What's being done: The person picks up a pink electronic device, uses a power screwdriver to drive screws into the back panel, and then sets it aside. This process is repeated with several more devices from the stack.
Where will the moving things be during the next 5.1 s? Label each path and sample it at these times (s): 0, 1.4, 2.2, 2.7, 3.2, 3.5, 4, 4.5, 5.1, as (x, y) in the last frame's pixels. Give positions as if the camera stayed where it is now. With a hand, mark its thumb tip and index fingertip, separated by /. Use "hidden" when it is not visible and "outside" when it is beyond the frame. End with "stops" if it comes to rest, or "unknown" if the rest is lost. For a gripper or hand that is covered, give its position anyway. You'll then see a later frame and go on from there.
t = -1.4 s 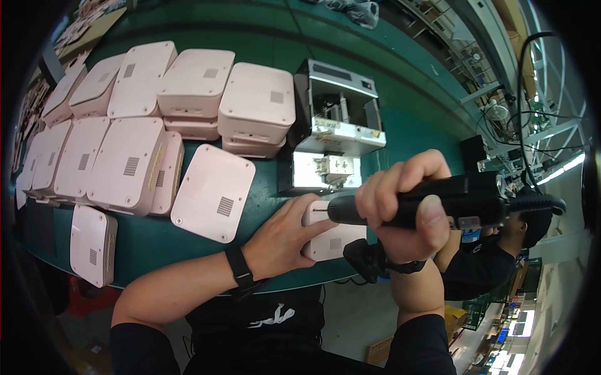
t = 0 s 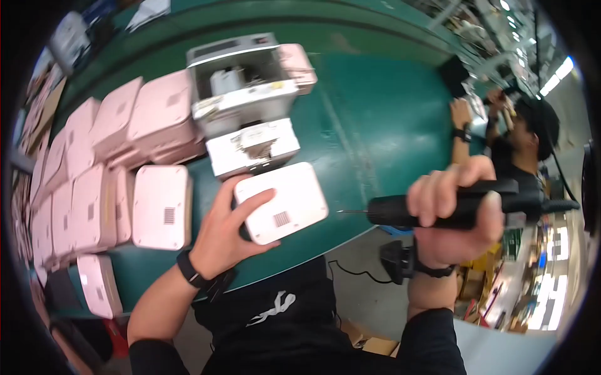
black power screwdriver: (460, 206) (309, 73) (369, 240) (365, 234) (358, 235) (324, 118) (319, 263) (307, 275) (274, 253)
pink electronic device: (282, 202) (287, 206) (283, 204) (285, 203) (287, 202) (290, 200) (293, 197) (288, 199) (285, 184)
right hand: (501, 199)/(467, 176) (302, 37)/(283, 51) (420, 277)/(384, 203) (397, 253)/(374, 203) (371, 259)/(359, 209) (374, 64)/(315, 65) (397, 306)/(350, 205) (268, 311)/(285, 237) (236, 284)/(235, 250)

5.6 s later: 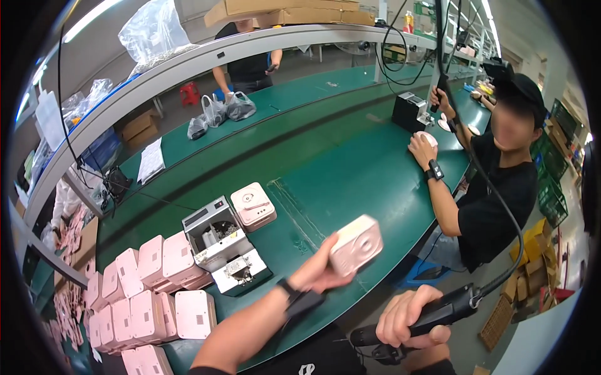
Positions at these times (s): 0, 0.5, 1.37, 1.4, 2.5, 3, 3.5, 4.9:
black power screwdriver: (418, 319) (388, 296) (253, 246) (241, 244) (256, 264) (253, 260) (230, 256) (226, 244)
pink electronic device: (356, 246) (387, 165) (387, 165) (387, 165) (387, 165) (387, 165) (387, 165) hidden
pink electronic device: (195, 314) (195, 314) (254, 316) stops
left hand: (337, 234)/(353, 247) (282, 318)/(265, 301) (258, 341)/(248, 307) (255, 340)/(243, 305) (256, 341)/(244, 307) (257, 341)/(246, 309) (257, 342)/(245, 307) (263, 341)/(250, 305)
right hand: (439, 335)/(414, 318) (407, 291)/(387, 280) (245, 222)/(243, 222) (231, 214)/(231, 216) (248, 252)/(249, 246) (246, 253)/(249, 247) (219, 242)/(223, 238) (219, 225)/(218, 224)

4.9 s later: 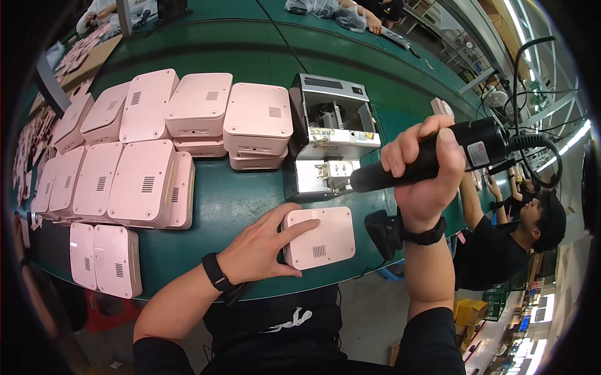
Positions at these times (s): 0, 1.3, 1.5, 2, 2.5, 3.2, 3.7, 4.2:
black power screwdriver: (432, 157) (377, 209) (438, 203) (430, 160) (441, 245) (437, 227) (426, 194) (400, 261)
left hand: (296, 270)/(319, 223) (293, 267)/(313, 229) (287, 266)/(309, 221) (286, 262)/(309, 217) stops
right hand: (457, 138)/(430, 128) (351, 230)/(354, 187) (454, 207)/(428, 171) (444, 136)/(420, 129) (457, 247)/(440, 219) (464, 225)/(440, 199) (463, 172)/(430, 161) (439, 280)/(416, 241)

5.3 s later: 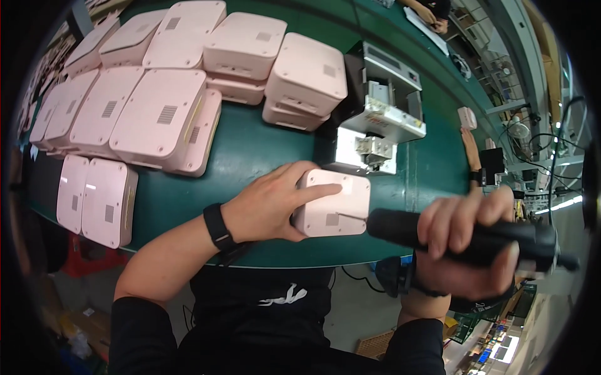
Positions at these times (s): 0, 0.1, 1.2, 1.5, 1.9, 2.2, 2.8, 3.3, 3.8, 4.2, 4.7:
black power screwdriver: (465, 237) (458, 257) (476, 298) (454, 299) (454, 294) (465, 290) (460, 263) (462, 255) (493, 289) (462, 321) (452, 273)
pink electronic device: (332, 202) (337, 203) (330, 203) (326, 221) (333, 235) (319, 211) (310, 216) (309, 215) (325, 228) (420, 197) (466, 175)
left hand: (301, 232)/(340, 187) (302, 231)/(341, 187) (308, 237)/(329, 183) (317, 256)/(330, 198) (311, 285)/(338, 211) (296, 248)/(330, 201) (282, 249)/(322, 207) (283, 246)/(321, 204) (312, 266)/(325, 207) (438, 191)/(428, 204) (244, 230)/(229, 192)
right hand: (520, 252)/(493, 213) (511, 282)/(490, 228) (503, 334)/(503, 293) (468, 313)/(461, 289) (466, 300)/(457, 280) (482, 300)/(471, 274) (469, 270)/(454, 241) (463, 267)/(446, 231) (525, 307)/(516, 288) (473, 328)/(463, 312) (468, 276)/(458, 260)

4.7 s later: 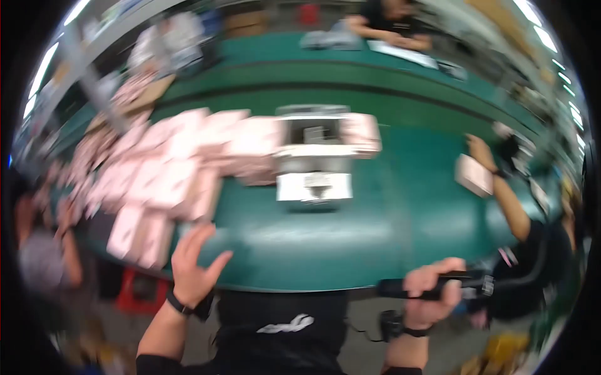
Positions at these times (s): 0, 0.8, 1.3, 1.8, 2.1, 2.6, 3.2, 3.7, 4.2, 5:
black power screwdriver: (437, 286) (390, 235) (396, 231) (358, 151) (368, 174) (368, 200) (367, 192) (357, 157) (326, 181) (322, 186)
pink electronic device: (128, 232) (118, 241) (288, 251) (295, 245) stops
left hand: (228, 258)/(211, 230) (138, 263)/(115, 238) (281, 276)/(292, 242) (281, 274)/(294, 233) stops
right hand: (457, 286)/(444, 270) (404, 222)/(399, 212) (399, 211)/(398, 203) (353, 121)/(349, 124) (365, 144)/(360, 146) (364, 187)/(367, 178) (365, 185)/(361, 177) (360, 132)/(351, 131) (324, 169)/(323, 162) (316, 181)/(320, 171)

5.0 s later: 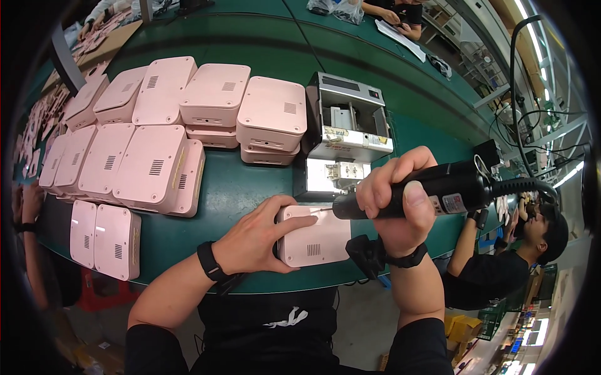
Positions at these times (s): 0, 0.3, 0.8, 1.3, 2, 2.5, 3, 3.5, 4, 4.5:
black power screwdriver: (413, 194) (450, 193) (429, 198) (377, 198) (438, 164) (445, 244) (434, 252) (446, 235) (440, 171) (417, 260)
right hand: (417, 191)/(402, 171) (473, 182)/(452, 164) (462, 189)/(430, 162) (380, 200)/(364, 169) (454, 148)/(434, 137) (459, 240)/(444, 217) (451, 258)/(438, 230) (468, 235)/(447, 212) (456, 150)/(436, 143) (436, 269)/(420, 233)

